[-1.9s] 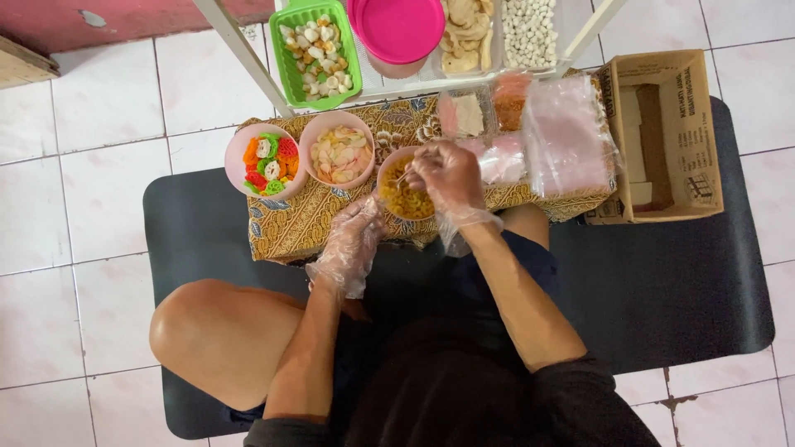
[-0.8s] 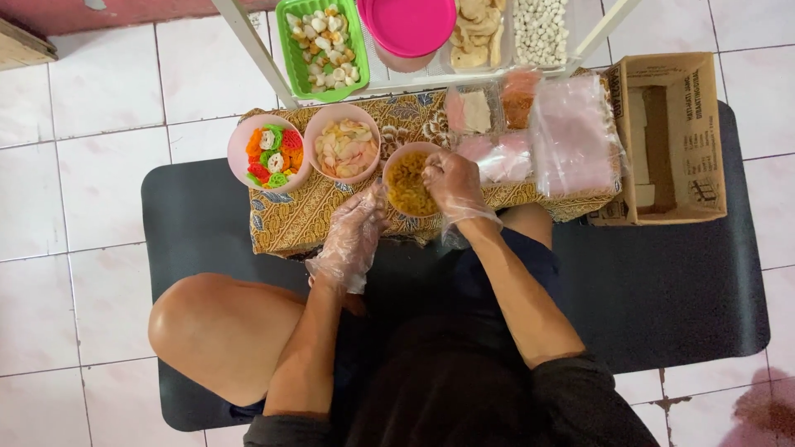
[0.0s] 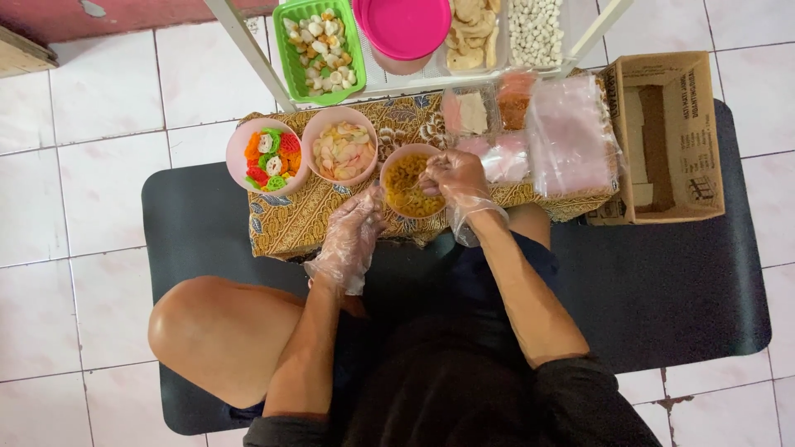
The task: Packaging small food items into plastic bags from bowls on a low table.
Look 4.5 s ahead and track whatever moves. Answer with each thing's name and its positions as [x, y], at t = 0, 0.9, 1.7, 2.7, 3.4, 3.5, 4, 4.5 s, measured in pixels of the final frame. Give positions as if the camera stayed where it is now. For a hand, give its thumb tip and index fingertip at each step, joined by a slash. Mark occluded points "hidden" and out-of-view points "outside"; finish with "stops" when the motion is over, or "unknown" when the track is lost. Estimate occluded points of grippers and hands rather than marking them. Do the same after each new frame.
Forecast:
small spoon: [416, 187] [382, 193] [419, 179] [417, 184] [417, 187] [420, 180] [393, 185] [422, 157]
right hand: [419, 174]/[419, 169] [398, 184]/[389, 177] [424, 172]/[422, 171] [418, 173]/[416, 171] [427, 168]/[426, 165] [429, 163]/[430, 158] [406, 168]/[397, 158] [445, 152]/[442, 141]

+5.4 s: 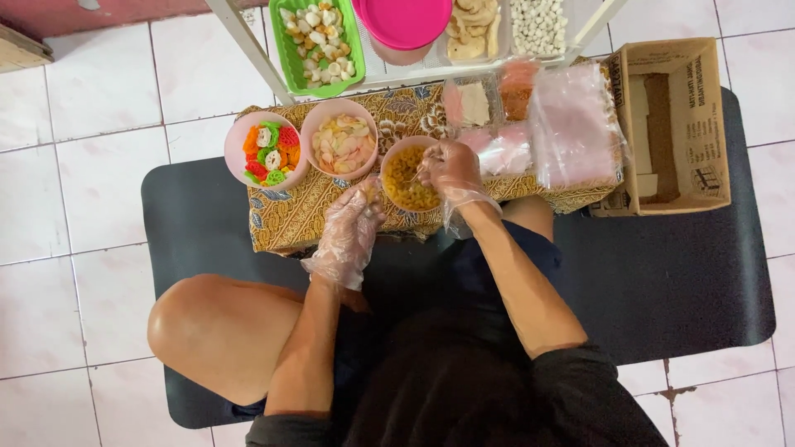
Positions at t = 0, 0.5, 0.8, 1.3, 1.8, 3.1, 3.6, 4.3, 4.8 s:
small spoon: [415, 176] [412, 177] [416, 178] [416, 176] [413, 175] [408, 174] [413, 174] [379, 185] [383, 180]
right hand: [426, 158]/[423, 158] [421, 165]/[417, 162] [421, 165]/[418, 162] [423, 164]/[420, 162] [419, 165]/[416, 164] [418, 157]/[414, 156] [427, 156]/[425, 150] [392, 173]/[385, 177] [407, 180]/[397, 170]

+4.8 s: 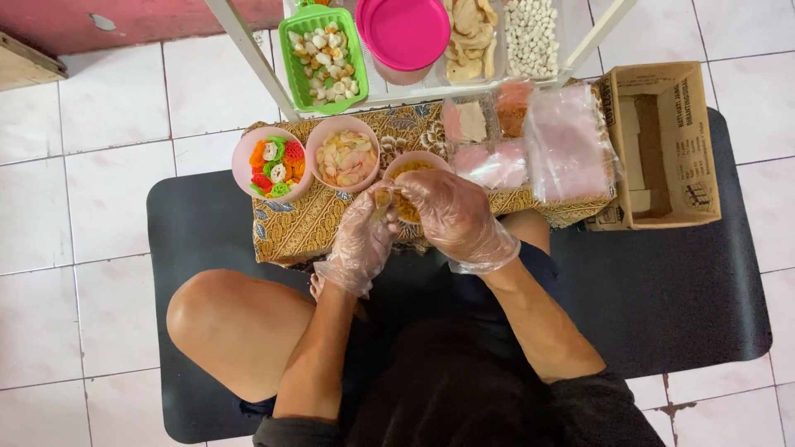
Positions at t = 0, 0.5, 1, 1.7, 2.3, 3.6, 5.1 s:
small clear plastic bag with yellow macaroni: [383, 204] [387, 201] [403, 204] [411, 207] [407, 217] [420, 235] [422, 236]
left hand: [372, 193]/[385, 187] [379, 192]/[387, 177] [400, 197]/[394, 175] [413, 209]/[405, 187] [383, 190]/[401, 185] [431, 223]/[428, 217] [428, 221]/[414, 205]
right hand: [409, 190]/[399, 180] [444, 166]/[439, 163] [407, 204]/[407, 185] [423, 207]/[418, 198] [421, 214]/[416, 207] [432, 219]/[436, 206] [433, 219]/[438, 208]

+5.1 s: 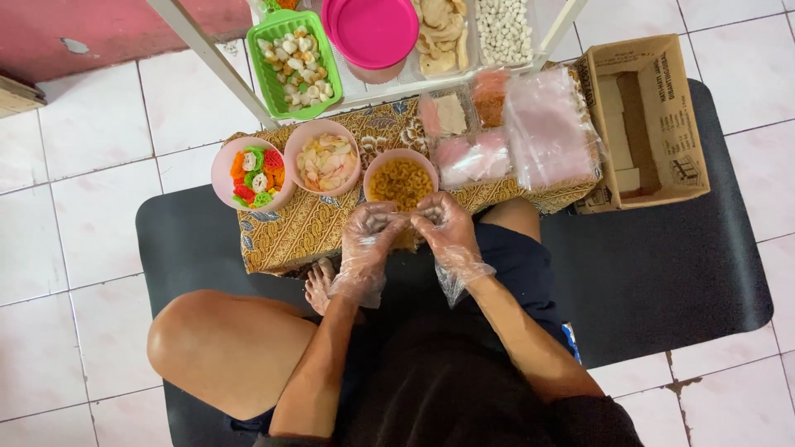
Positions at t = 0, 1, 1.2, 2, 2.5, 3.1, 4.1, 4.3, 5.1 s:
small clear plastic bag with yellow macaroni: [406, 235] [408, 241] [404, 240] [397, 247] [389, 253] [328, 240] hidden hidden hidden
left hand: [410, 219]/[395, 204] [412, 225]/[397, 209] [409, 223]/[393, 206] [399, 228]/[385, 214] [396, 237]/[381, 224] [317, 229]/[317, 223] [311, 224]/[299, 224] [305, 234]/[298, 228] [337, 215]/[315, 196]
right hand: [416, 216]/[421, 205] [413, 223]/[419, 212] [412, 224]/[418, 212] [401, 225]/[408, 218] [398, 232]/[401, 224] [408, 254]/[413, 239] [464, 246]/[468, 239] [463, 247]/[467, 240] [426, 238]/[431, 205]

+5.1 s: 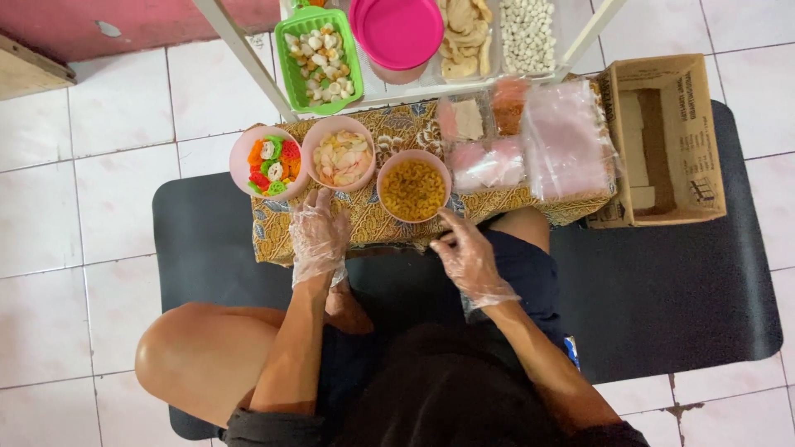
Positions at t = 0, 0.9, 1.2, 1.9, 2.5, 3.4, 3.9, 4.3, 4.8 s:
small empty clear plastic bag: hidden hidden hidden [495, 164] [419, 225] [421, 231] stops
left hand: [347, 211]/[328, 191] [400, 258]/[373, 243] [413, 253]/[390, 235] [397, 248]/[377, 230] [423, 229]/[400, 194] [424, 235]/[410, 212] [413, 225]/[409, 207] [417, 228]/[406, 203] [426, 235]/[410, 214]
right hand: [434, 240]/[441, 208] [470, 160]/[476, 157] [474, 163]/[476, 165] [502, 146]/[496, 139] [424, 221]/[425, 209] [424, 229]/[430, 218] [422, 230]/[426, 217] [425, 227]/[431, 216] [413, 236]/[423, 220]

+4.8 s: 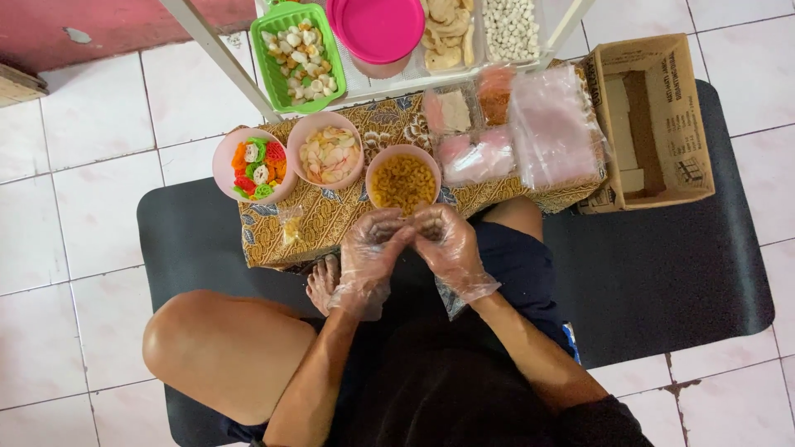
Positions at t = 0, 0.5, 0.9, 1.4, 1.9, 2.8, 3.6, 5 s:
small empty clear plastic bag: [410, 227] [408, 229] [405, 230] [408, 229] [408, 233] [416, 234] [401, 245] [404, 235]
left hand: [418, 231]/[400, 210] [406, 223]/[397, 211] [403, 226]/[396, 215] [404, 226]/[403, 218] [399, 227]/[396, 217] [430, 248]/[418, 222] [403, 226]/[406, 231] [413, 242]/[405, 213]
right hand: [405, 233]/[414, 216] [412, 232]/[418, 217] [408, 229]/[413, 215] [410, 230]/[418, 221] [414, 234]/[401, 234] [413, 239]/[412, 237] [402, 258]/[405, 244] [403, 251]/[408, 235]

